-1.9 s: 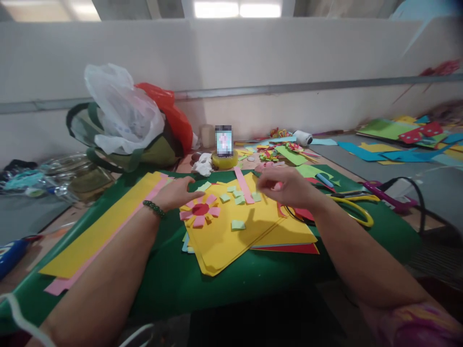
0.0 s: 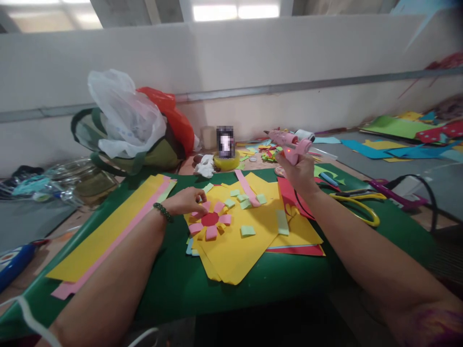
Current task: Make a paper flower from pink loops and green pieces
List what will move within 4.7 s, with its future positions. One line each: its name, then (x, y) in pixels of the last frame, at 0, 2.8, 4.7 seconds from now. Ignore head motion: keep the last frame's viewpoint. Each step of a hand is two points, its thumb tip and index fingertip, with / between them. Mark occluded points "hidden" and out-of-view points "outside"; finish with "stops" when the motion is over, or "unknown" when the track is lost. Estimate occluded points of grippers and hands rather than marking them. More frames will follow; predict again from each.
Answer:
pink paper flower with red center: (210, 219) (231, 214) (227, 218)
pink hot glue gun: (291, 145) (253, 195) (250, 202)
left hand: (208, 212)/(205, 204) (225, 230)/(233, 231) (226, 243)/(228, 236)
right hand: (277, 155)/(282, 164) (246, 208)/(262, 212) (243, 216)/(271, 214)

